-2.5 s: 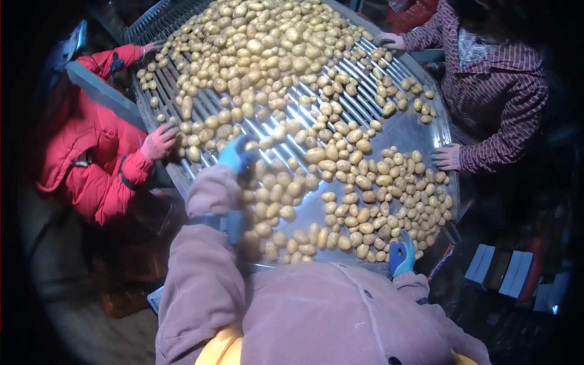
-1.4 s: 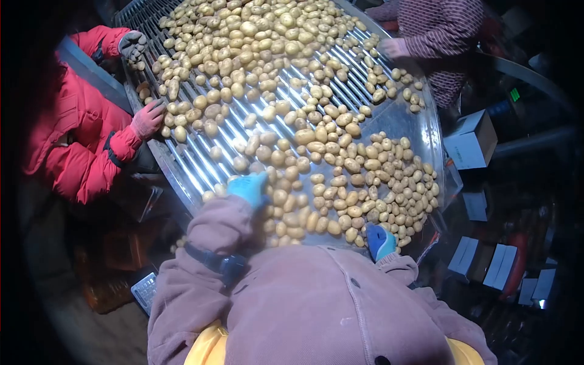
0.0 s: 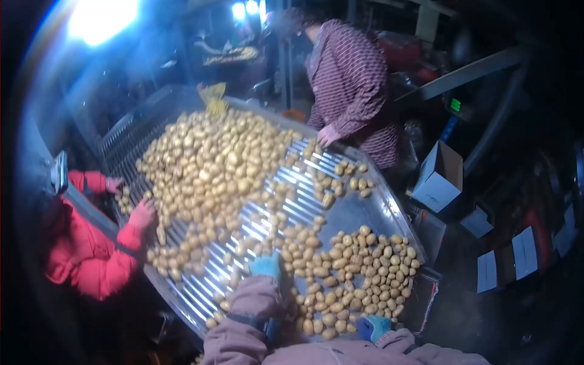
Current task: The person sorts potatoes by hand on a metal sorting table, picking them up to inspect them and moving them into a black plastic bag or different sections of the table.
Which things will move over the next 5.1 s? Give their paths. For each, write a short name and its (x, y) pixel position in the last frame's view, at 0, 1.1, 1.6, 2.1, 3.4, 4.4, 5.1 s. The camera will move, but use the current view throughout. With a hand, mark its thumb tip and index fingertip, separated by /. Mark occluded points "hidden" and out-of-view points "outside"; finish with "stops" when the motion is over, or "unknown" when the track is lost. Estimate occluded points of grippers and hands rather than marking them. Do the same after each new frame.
left hand: (276, 264)/(276, 255) (236, 293)/(252, 292) (177, 342)/(187, 343) (185, 329)/(188, 329) (193, 259)/(210, 244) (170, 327)/(169, 325) (196, 235)/(185, 237)

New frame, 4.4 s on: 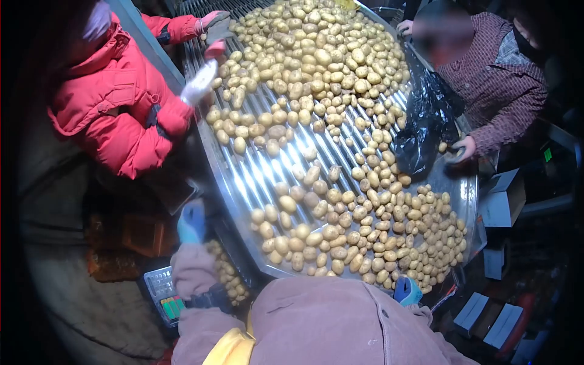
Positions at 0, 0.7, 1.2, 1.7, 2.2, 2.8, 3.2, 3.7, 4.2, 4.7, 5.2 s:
large yellow potato: hidden hidden hidden hidden (290, 149) (297, 162) (296, 202) (195, 279) hidden hidden hidden
left hand: (201, 207)/(201, 204) (289, 112)/(271, 108) (286, 124)/(274, 117) (280, 136)/(278, 126) (299, 156)/(291, 143) (301, 171)/(291, 155) (285, 182)/(282, 176) (200, 279)/(204, 271) (205, 227)/(201, 222) (255, 153)/(253, 143) (235, 127)/(232, 122)
right hand: (399, 279)/(401, 282) (397, 284)/(399, 281) (398, 280)/(398, 282) (401, 280)/(400, 285) (401, 280)/(400, 284) (401, 280)/(401, 284) (400, 281)/(399, 285) (401, 279)/(401, 282) (402, 262)/(401, 266) (396, 274)/(397, 279) (391, 278)/(392, 281)

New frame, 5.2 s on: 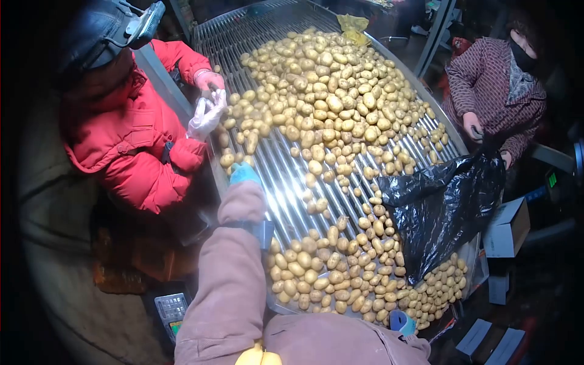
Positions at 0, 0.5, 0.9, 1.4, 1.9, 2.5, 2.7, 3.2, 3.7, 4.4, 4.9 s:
round yellow potato: (234, 169) (271, 211) (265, 249) hidden hidden hidden hidden hidden hidden hidden hidden
left hand: (249, 173)/(246, 167) (272, 214)/(266, 203) (260, 253)/(270, 244) (191, 294)/(197, 289) (232, 263)/(237, 262) (295, 279)/(288, 285) (296, 278)/(287, 284) (293, 276)/(284, 279) (289, 271)/(282, 275) (289, 280)/(283, 284) (283, 270)/(277, 262)
right hand: (391, 315)/(392, 317) (392, 308)/(392, 313) (392, 308)/(394, 310) (391, 302)/(391, 305) (392, 300)/(391, 305) (393, 299)/(392, 304) (393, 299)/(393, 304) (399, 298)/(394, 307) (398, 300)/(392, 305) (402, 296)/(398, 293) (399, 305)/(395, 303)

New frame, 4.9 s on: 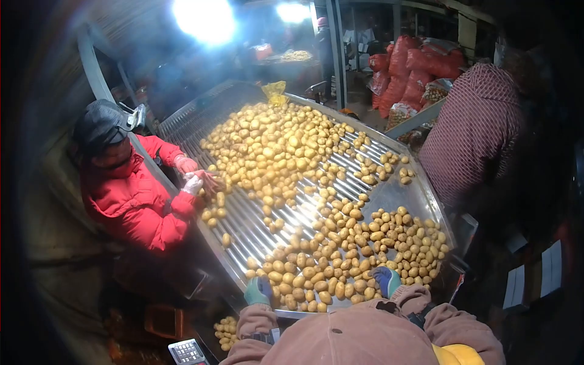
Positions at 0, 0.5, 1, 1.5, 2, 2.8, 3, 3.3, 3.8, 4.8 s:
left hand: (264, 280)/(259, 276) (268, 279)/(266, 284) (269, 280)/(265, 284) (265, 267)/(266, 269) (312, 249)/(306, 228) (261, 203)/(266, 187) (268, 207)/(272, 187) (283, 206)/(281, 186) (292, 210)/(288, 206) (302, 227)/(293, 222)
right hand: (375, 274)/(370, 274) (392, 276)/(392, 281) (396, 277)/(397, 284) (396, 279)/(397, 285) (397, 278)/(397, 286) (398, 281)/(399, 287) (397, 280)/(398, 286) (400, 282)/(400, 289) (399, 283)/(401, 289) (397, 280)/(399, 283)

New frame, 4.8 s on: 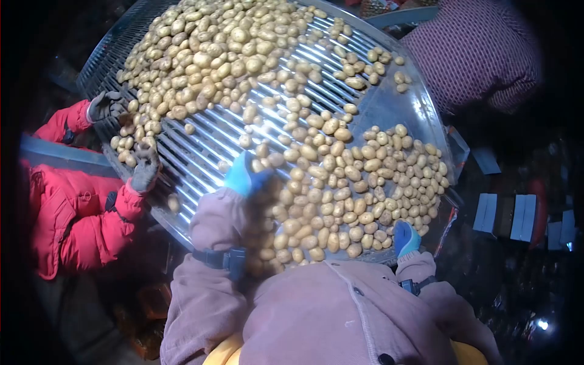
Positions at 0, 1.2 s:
left hand: (271, 170)/(255, 159) (213, 313)/(221, 310)
right hand: (398, 225)/(398, 225) (365, 235)/(363, 229)

